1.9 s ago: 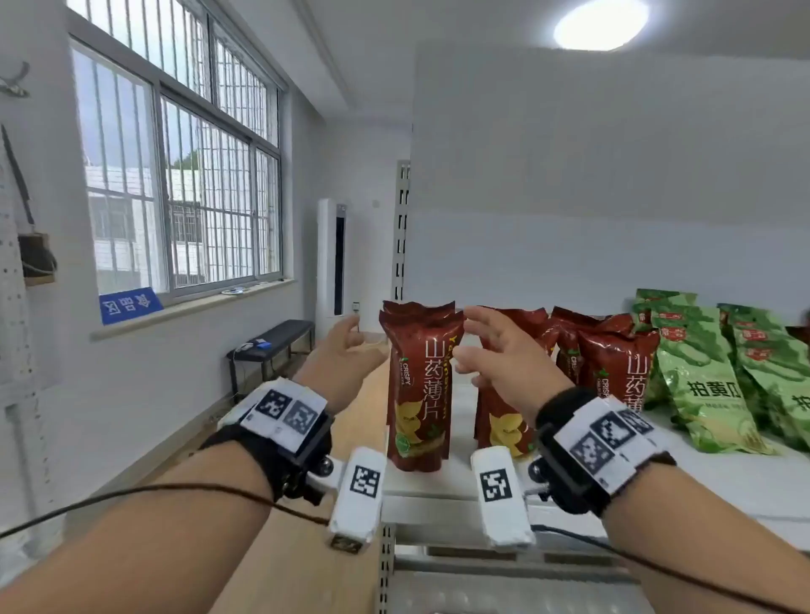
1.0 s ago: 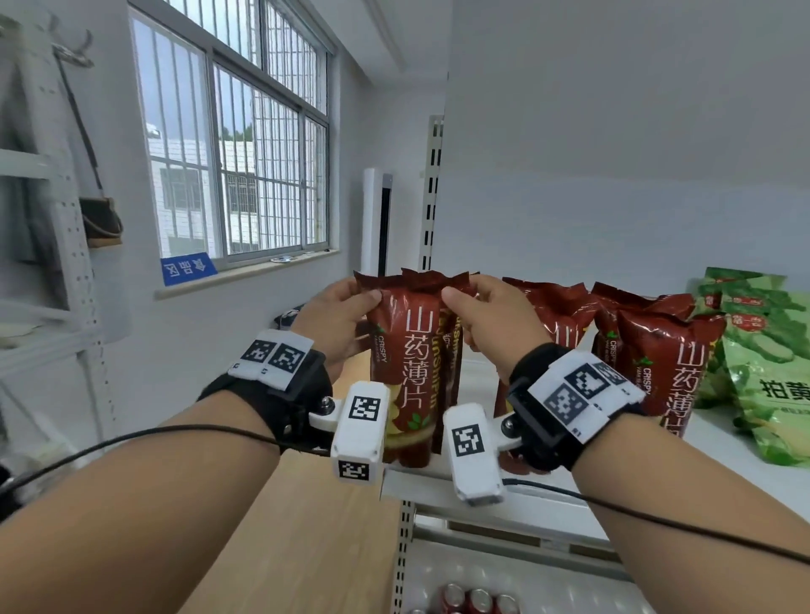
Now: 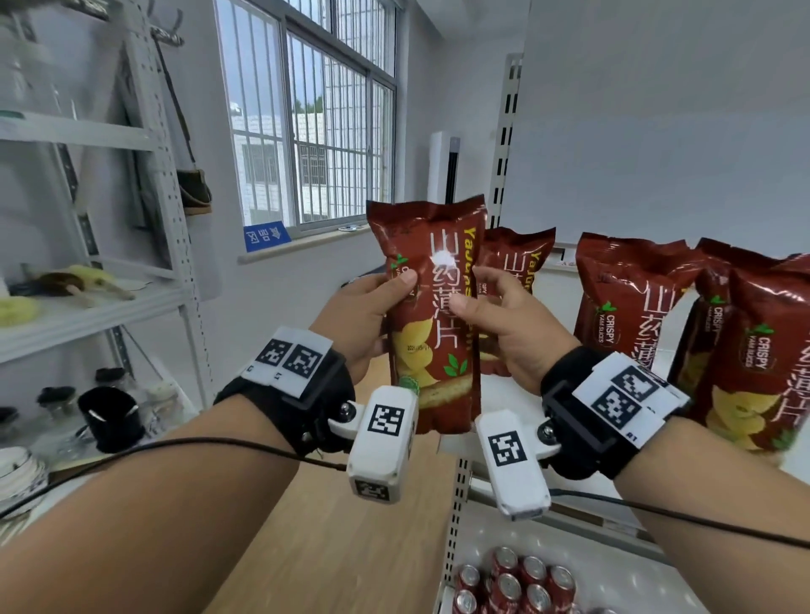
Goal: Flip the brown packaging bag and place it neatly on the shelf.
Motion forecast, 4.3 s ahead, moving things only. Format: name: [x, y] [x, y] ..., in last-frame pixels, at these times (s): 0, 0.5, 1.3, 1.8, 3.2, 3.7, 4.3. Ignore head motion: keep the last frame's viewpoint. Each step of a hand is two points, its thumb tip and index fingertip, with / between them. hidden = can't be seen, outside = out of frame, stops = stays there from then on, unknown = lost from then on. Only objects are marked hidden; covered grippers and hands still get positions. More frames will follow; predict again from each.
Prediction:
brown yam chips bag: [433, 317] [433, 305] [409, 327] [408, 330] [449, 341] [452, 351] [492, 341]
left hand: [416, 275]/[425, 282] [421, 310]/[423, 305] [363, 293]/[408, 325] [385, 302]/[409, 313] [435, 280]/[443, 259] [399, 255]/[446, 266] [409, 257]/[458, 274]
right hand: [447, 297]/[463, 271] [450, 303]/[466, 303] [417, 370]/[423, 285] [446, 302]/[422, 302] [458, 291]/[469, 269] [497, 266]/[490, 265] [458, 325]/[488, 277]

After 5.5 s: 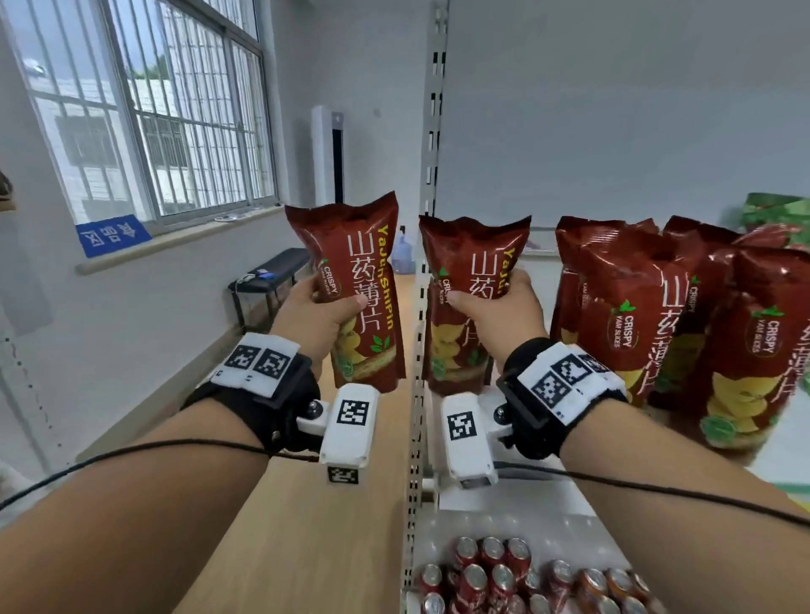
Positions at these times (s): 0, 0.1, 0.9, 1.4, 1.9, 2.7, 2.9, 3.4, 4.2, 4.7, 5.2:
brown yam chips bag: [357, 294] [372, 292] [490, 287] stops
brown yam chips bag: [468, 304] [470, 310] [479, 341] [470, 383] [500, 390] [349, 412] [342, 429] [376, 440] [537, 402] [617, 415] [628, 412]
left hand: [368, 298]/[352, 277] [384, 294]/[366, 274] [379, 230]/[407, 248] [379, 229]/[423, 255] [433, 332]/[412, 311] [295, 341]/[225, 351] [276, 335]/[284, 350] [292, 364]/[308, 350] [453, 400]/[452, 353] [482, 331]/[481, 290] [475, 293]/[485, 282]
right hand: [446, 291]/[481, 276] [451, 294]/[481, 279] [452, 321]/[483, 285] [483, 245]/[456, 261] [454, 306]/[459, 289] [397, 384]/[366, 344] [361, 407]/[359, 329] [390, 458]/[375, 325] [483, 336]/[487, 322] [533, 304]/[524, 264] [524, 330]/[538, 282]

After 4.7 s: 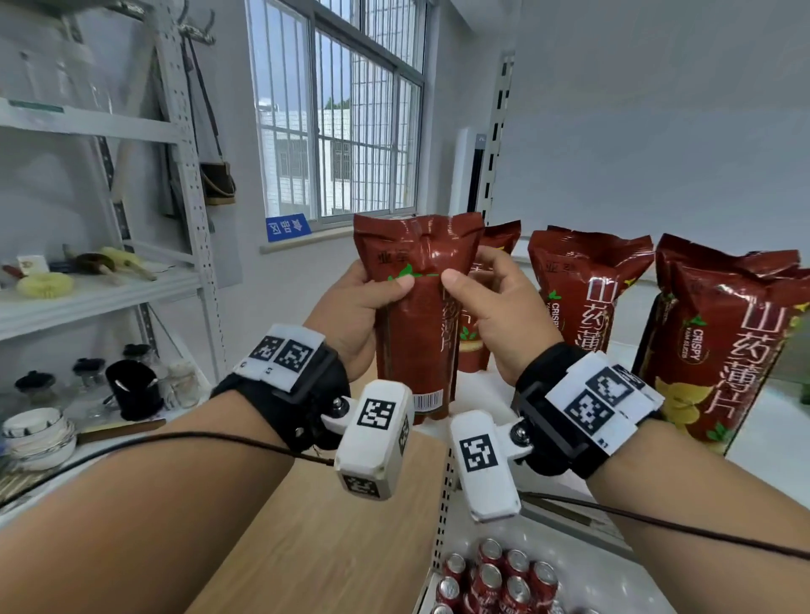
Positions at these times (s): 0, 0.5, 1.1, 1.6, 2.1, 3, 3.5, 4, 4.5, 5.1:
brown yam chips bag: [418, 317] [415, 310] [439, 318] [459, 312] [459, 290] stops
brown yam chips bag: [582, 301] [582, 301] [582, 301] [582, 301] [560, 331] [561, 348] [517, 343] [465, 330] [565, 394] [538, 383]
left hand: [410, 284]/[413, 257] [390, 252]/[415, 252] [441, 342]/[427, 296] [465, 327]/[421, 286] [528, 297]/[532, 298] [557, 304]/[553, 285] [511, 320]/[506, 305] [435, 323]/[357, 308] [519, 355]/[530, 391] [559, 398]/[514, 387]
right hand: [443, 270]/[453, 247] [429, 284]/[461, 260] [444, 289]/[459, 260] [540, 283]/[563, 264] [591, 277]/[588, 284] [581, 299]/[586, 291] [526, 362]/[530, 345] [559, 384]/[528, 338] [587, 459]/[604, 373] [569, 428]/[534, 378]

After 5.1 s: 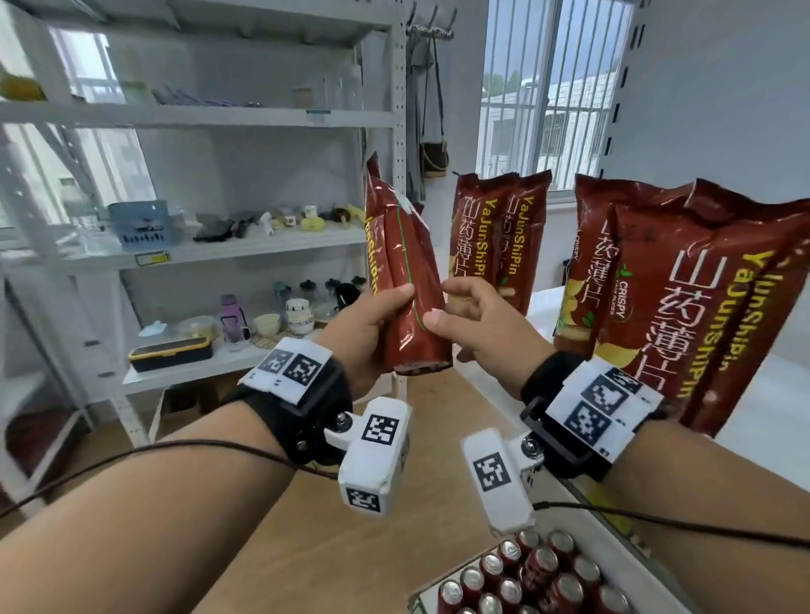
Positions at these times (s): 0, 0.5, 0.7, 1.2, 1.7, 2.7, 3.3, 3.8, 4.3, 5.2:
brown yam chips bag: [405, 272] [439, 293] [432, 299] [446, 320] [457, 321] [524, 293] [520, 275] [563, 266] [571, 265] [580, 246]
brown yam chips bag: [595, 266] [595, 266] [595, 266] [595, 266] [595, 266] [606, 267] [607, 269] [654, 273] [674, 256] [574, 312]
left hand: [413, 284]/[428, 289] [414, 323]/[441, 308] [430, 296]/[437, 284] [426, 262]/[442, 257] [409, 240]/[447, 259] [543, 326]/[517, 284] [532, 328]/[506, 250] [565, 313]/[526, 256] [573, 307]/[524, 260] [545, 201]/[565, 212]
right hand: [422, 311]/[437, 283] [434, 315]/[440, 305] [440, 305]/[448, 291] [477, 256]/[473, 283] [495, 251]/[483, 279] [598, 325]/[612, 317] [574, 285]/[641, 271] [607, 291]/[658, 277] [612, 287]/[661, 261] [613, 231]/[616, 214]

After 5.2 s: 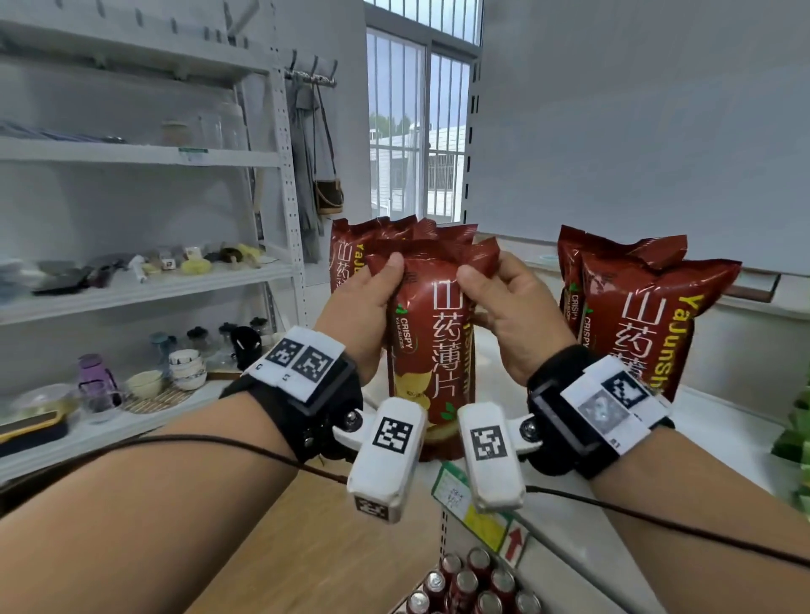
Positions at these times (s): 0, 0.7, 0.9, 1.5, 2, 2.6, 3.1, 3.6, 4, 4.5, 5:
brown yam chips bag: [432, 348] [371, 336] [369, 332] [312, 350] [299, 349] [345, 348] [351, 354] [368, 351] [391, 330] [374, 330] [412, 320]
left hand: [397, 249]/[417, 256] [367, 329]/[371, 311] [375, 367]/[371, 331] [296, 347]/[322, 354] [298, 345]/[321, 355] [335, 390]/[344, 356] [325, 328]/[331, 303] [301, 238]/[355, 266] [360, 350]/[380, 300] [389, 340]/[368, 316] [414, 346]/[371, 299]
right hand: [453, 274]/[455, 258] [385, 338]/[392, 313] [385, 327]/[402, 316] [342, 404]/[343, 339] [352, 360]/[338, 358] [338, 356]/[341, 326] [348, 327]/[354, 293] [386, 277]/[391, 272] [421, 255]/[419, 255] [387, 323]/[397, 312] [434, 350]/[427, 303]

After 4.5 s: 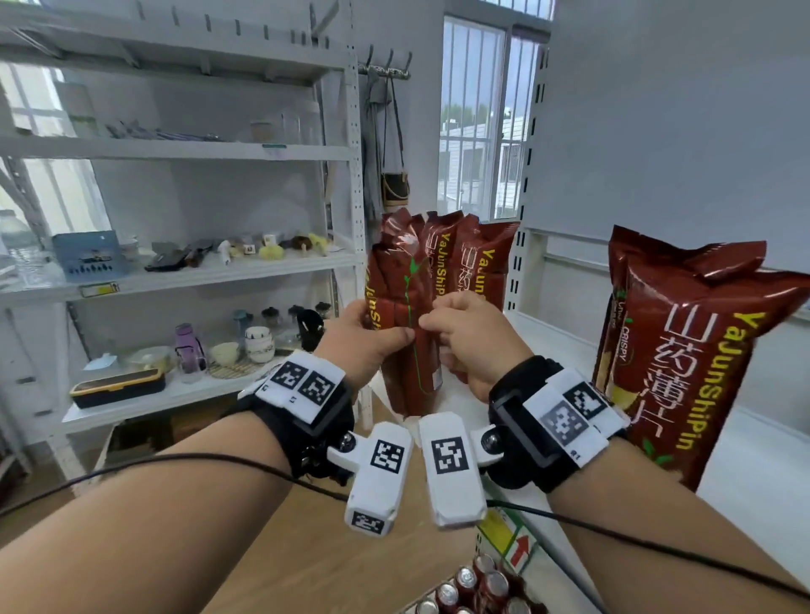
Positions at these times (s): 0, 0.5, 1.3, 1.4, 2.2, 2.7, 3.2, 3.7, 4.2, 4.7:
brown yam chips bag: [404, 323] [446, 316] [440, 299] stops
brown yam chips bag: [690, 367] [690, 367] [690, 367] [664, 385] [620, 377] [586, 329] [584, 354] [578, 365] [573, 345] [565, 352]
left hand: [418, 334]/[402, 309] [442, 342]/[409, 292] [575, 330]/[575, 294] [594, 328]/[585, 281] [601, 299]/[607, 285] [562, 337]/[548, 316] [549, 329]/[550, 341] [554, 345]/[575, 372] [548, 407]/[574, 366] [557, 387]/[572, 343]
right hand: [416, 317]/[426, 307] [461, 348]/[462, 300] [763, 287]/outside [728, 297]/[797, 274] [631, 346]/[654, 316] [594, 384]/[606, 363] [578, 408]/[605, 344] [587, 415]/[595, 356] [590, 383]/[577, 372] [587, 360]/[586, 342]

